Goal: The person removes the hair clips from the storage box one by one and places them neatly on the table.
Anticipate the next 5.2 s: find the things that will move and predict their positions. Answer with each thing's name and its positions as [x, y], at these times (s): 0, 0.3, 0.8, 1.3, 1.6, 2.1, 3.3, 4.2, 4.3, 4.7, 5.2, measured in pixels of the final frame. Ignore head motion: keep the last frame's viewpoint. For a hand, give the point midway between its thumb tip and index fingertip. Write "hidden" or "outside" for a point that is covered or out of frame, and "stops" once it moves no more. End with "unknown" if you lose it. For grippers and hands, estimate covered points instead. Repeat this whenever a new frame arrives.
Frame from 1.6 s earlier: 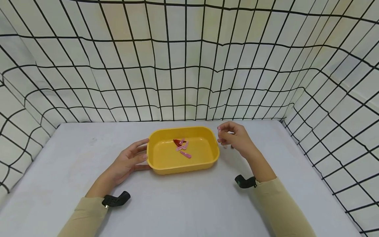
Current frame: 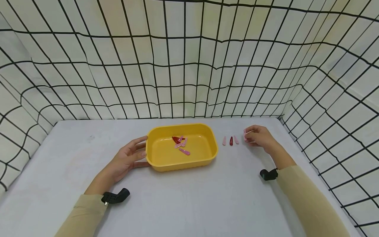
darker pink hair clip: [185, 151] [185, 151] [185, 151] [185, 151] [185, 151] [185, 151] [183, 150] [183, 147] [184, 145] [187, 139] [195, 135]
right hand: [237, 133] [234, 135] [232, 137] [232, 134] [224, 130] [200, 130] [176, 150] [176, 150] [177, 149] [180, 142] [188, 135]

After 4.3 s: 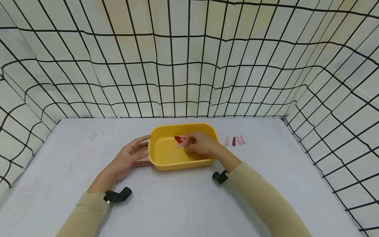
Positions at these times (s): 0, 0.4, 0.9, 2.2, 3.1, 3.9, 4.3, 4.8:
darker pink hair clip: [187, 144] [190, 139] [198, 135] [229, 132] [247, 134] [248, 138] stops
right hand: [179, 148] [183, 141] [191, 134] [221, 129] [240, 131] [240, 135] stops

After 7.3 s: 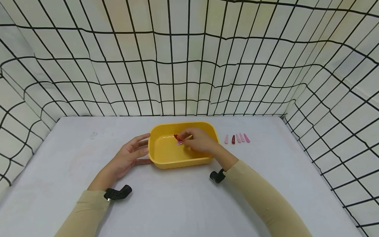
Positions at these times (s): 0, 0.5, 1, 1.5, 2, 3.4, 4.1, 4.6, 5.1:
pink hair clip: [181, 143] [183, 147] [182, 144] [184, 144] [184, 140] [200, 133] [218, 132] [231, 132] [241, 131]
right hand: [174, 141] [174, 146] [173, 143] [175, 139] [178, 138] [192, 130] [209, 128] [222, 129] [234, 128]

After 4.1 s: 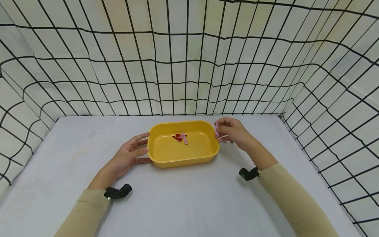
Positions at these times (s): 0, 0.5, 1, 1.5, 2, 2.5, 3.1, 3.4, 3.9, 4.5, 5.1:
pink hair clip: [217, 131] [230, 131] [240, 130] [249, 131] [250, 135] stops
right hand: [208, 127] [221, 128] [232, 128] [240, 129] [242, 131] [241, 133] [241, 132] [237, 129] [219, 123] [193, 124] [181, 127]

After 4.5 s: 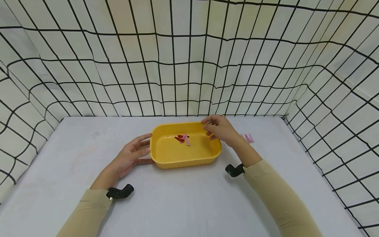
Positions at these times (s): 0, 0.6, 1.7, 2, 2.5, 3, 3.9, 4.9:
light pink hair clip: [188, 142] [188, 142] [188, 141] [188, 140] [187, 139] [183, 139] [194, 132] [227, 126]
right hand: [196, 125] [183, 128] [180, 137] [180, 139] [180, 141] [176, 142] [186, 130] [218, 125]

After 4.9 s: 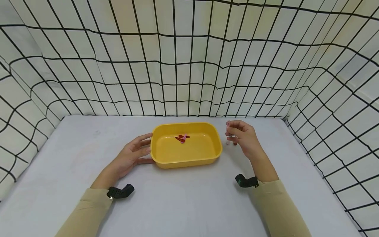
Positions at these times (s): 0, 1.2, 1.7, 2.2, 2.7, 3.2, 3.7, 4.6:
light pink hair clip: [228, 127] [249, 128] [256, 131] [261, 134] [260, 136] [256, 139] stops
right hand: [219, 126] [240, 126] [248, 130] [253, 132] [253, 135] [251, 135] [251, 132] [220, 125]

